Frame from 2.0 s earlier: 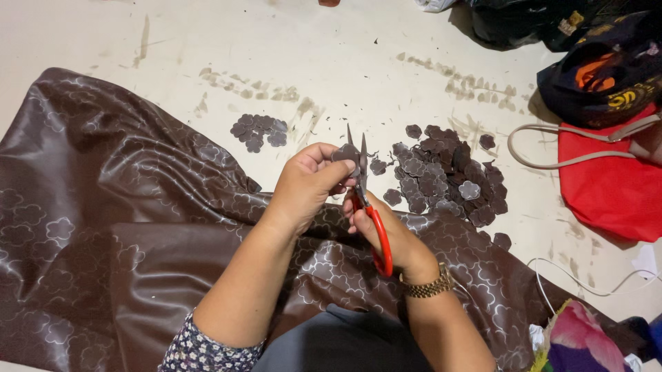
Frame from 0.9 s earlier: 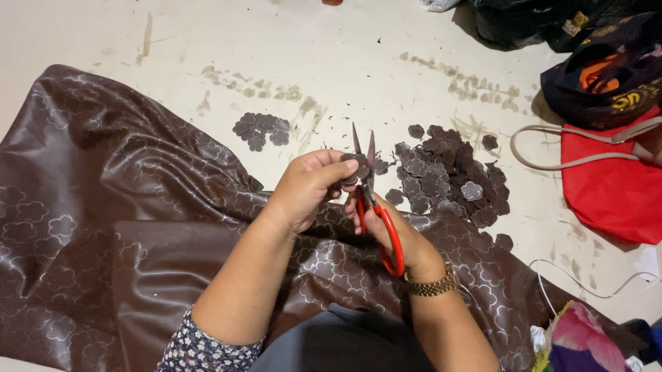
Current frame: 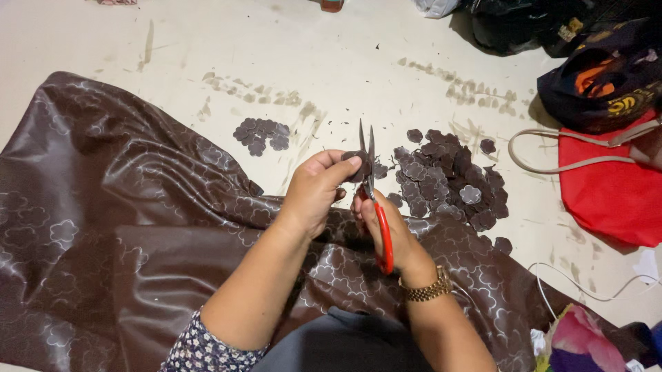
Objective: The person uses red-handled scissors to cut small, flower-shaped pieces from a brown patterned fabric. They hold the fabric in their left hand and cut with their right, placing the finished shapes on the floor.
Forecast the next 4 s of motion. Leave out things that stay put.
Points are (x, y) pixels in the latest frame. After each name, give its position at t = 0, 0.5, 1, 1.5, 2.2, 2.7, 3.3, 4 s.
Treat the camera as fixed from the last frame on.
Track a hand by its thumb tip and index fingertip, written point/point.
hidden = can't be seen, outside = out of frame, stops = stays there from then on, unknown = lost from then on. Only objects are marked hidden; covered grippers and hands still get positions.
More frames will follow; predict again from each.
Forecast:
red-handled scissors: (373, 200) (372, 198) (371, 198) (367, 199) (362, 202) stops
brown flower-shaped fabric piece: (354, 165) (355, 163) (351, 164) (345, 164) (337, 167) (337, 167) (338, 168) (332, 165)
left hand: (354, 161)/(355, 166) (354, 161)/(355, 165) (350, 159)/(352, 162) (343, 156)/(347, 158) (337, 162)/(339, 166) (337, 162)/(340, 165) (338, 163)/(341, 167) (333, 159)/(336, 164)
right hand: (365, 200)/(358, 214) (363, 196)/(357, 211) (364, 197)/(357, 215) (360, 199)/(356, 218) (357, 205)/(353, 222) (357, 203)/(353, 223) (356, 206)/(353, 222) (356, 206)/(358, 229)

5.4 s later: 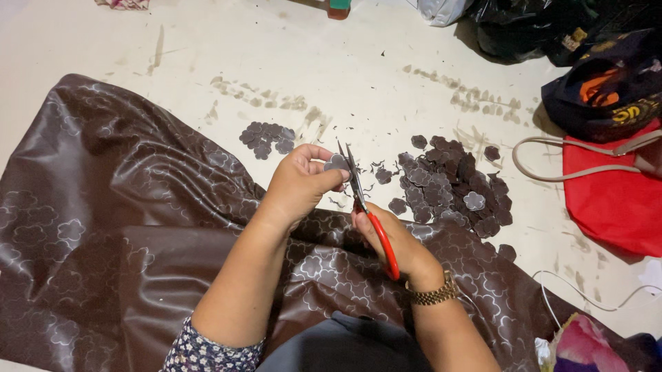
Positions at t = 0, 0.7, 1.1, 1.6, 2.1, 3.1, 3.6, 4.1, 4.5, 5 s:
brown flower-shaped fabric piece: (337, 167) (336, 166) (337, 170) (337, 168) (339, 169) (347, 171) (351, 167) (349, 168) (346, 173) (344, 172)
left hand: (342, 173)/(333, 158) (339, 171)/(328, 154) (341, 177)/(328, 159) (339, 173)/(331, 161) (342, 173)/(332, 161) (351, 178)/(346, 174) (355, 175)/(350, 172) (353, 175)/(352, 174) (351, 180)/(350, 178) (349, 178)/(346, 178)
right hand: (358, 213)/(357, 227) (359, 213)/(364, 233) (353, 222)/(353, 230) (355, 217)/(354, 227) (356, 216)/(357, 226) (356, 223)/(355, 226) (358, 218)/(355, 222) (362, 224)/(354, 223) stops

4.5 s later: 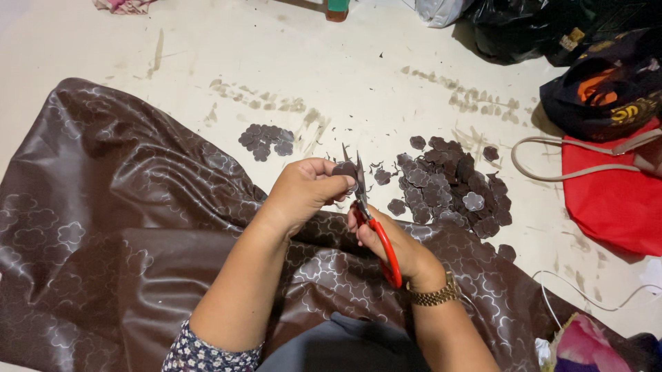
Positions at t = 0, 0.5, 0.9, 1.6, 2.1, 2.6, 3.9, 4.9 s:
right hand: (360, 228)/(350, 227) (359, 227)/(346, 228) (360, 228)/(346, 231) (358, 227)/(353, 231) (358, 221)/(354, 233) (356, 222)/(351, 230) (366, 221)/(349, 224) (365, 209)/(356, 223)

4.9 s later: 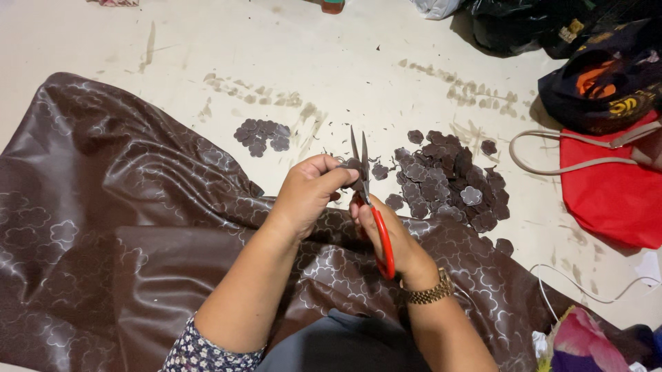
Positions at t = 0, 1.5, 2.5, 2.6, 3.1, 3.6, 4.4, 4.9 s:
red-handled scissors: (369, 203) (362, 206) (361, 206) (361, 206) (360, 204) (359, 212) (359, 206) (359, 204)
brown flower-shaped fabric piece: (352, 172) (331, 169) (335, 166) (335, 165) (331, 163) (334, 166) (332, 163) (329, 158)
left hand: (349, 172)/(349, 175) (338, 169)/(342, 167) (342, 168)/(345, 170) (342, 169)/(345, 171) (339, 167)/(340, 168) (340, 168)/(344, 172) (337, 166)/(341, 169) (334, 162)/(333, 161)
right hand: (363, 205)/(353, 219) (352, 216)/(348, 223) (354, 210)/(346, 225) (355, 207)/(347, 225) (356, 206)/(354, 229) (349, 223)/(345, 228) (357, 211)/(352, 228) (353, 208)/(356, 222)

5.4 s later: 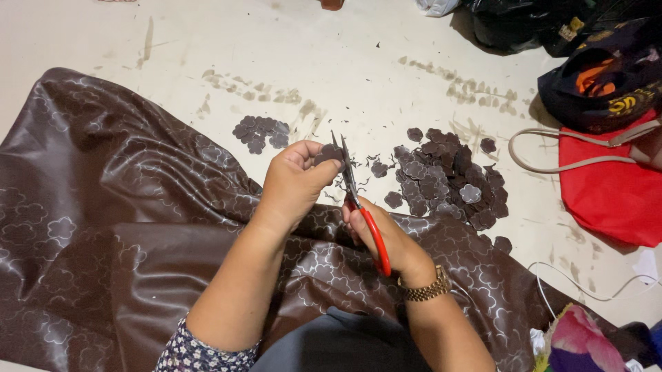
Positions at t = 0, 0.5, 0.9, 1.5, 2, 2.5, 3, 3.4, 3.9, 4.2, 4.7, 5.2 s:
brown flower-shaped fabric piece: (329, 157) (331, 159) (330, 158) (331, 163) (330, 161) (333, 162) (331, 160) (336, 163) (336, 160) (335, 159) (337, 164) (339, 166)
left hand: (338, 163)/(336, 155) (340, 164)/(339, 156) (339, 164)/(337, 155) (340, 170)/(335, 156) (337, 167)/(329, 150) (337, 170)/(325, 150) (333, 167)/(318, 147) (339, 171)/(322, 151) (339, 167)/(322, 148) (338, 166)/(320, 149) (341, 169)/(337, 162) (343, 172)/(342, 168)

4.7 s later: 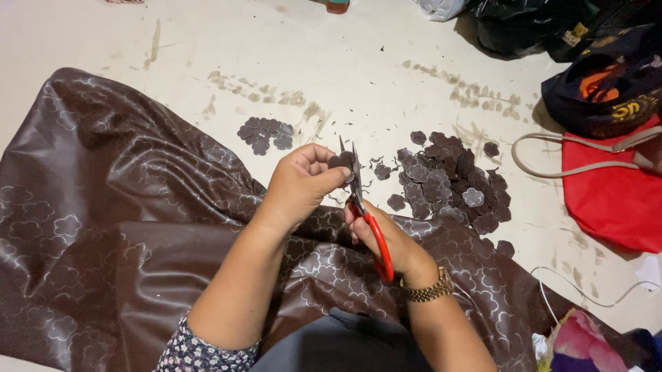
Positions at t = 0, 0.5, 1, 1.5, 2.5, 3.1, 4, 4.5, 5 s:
left hand: (345, 171)/(340, 164) (347, 174)/(346, 170) (351, 173)/(351, 171) (347, 175)/(349, 173) (350, 175)/(352, 178) (340, 173)/(345, 177) (353, 164)/(355, 166) (356, 165)/(358, 168) (351, 163)/(351, 169)
right hand: (356, 221)/(350, 225) (354, 220)/(348, 224) (360, 219)/(348, 222) (361, 220)/(351, 226) (365, 213)/(353, 224) (356, 219)/(350, 228) (363, 204)/(356, 218) stops

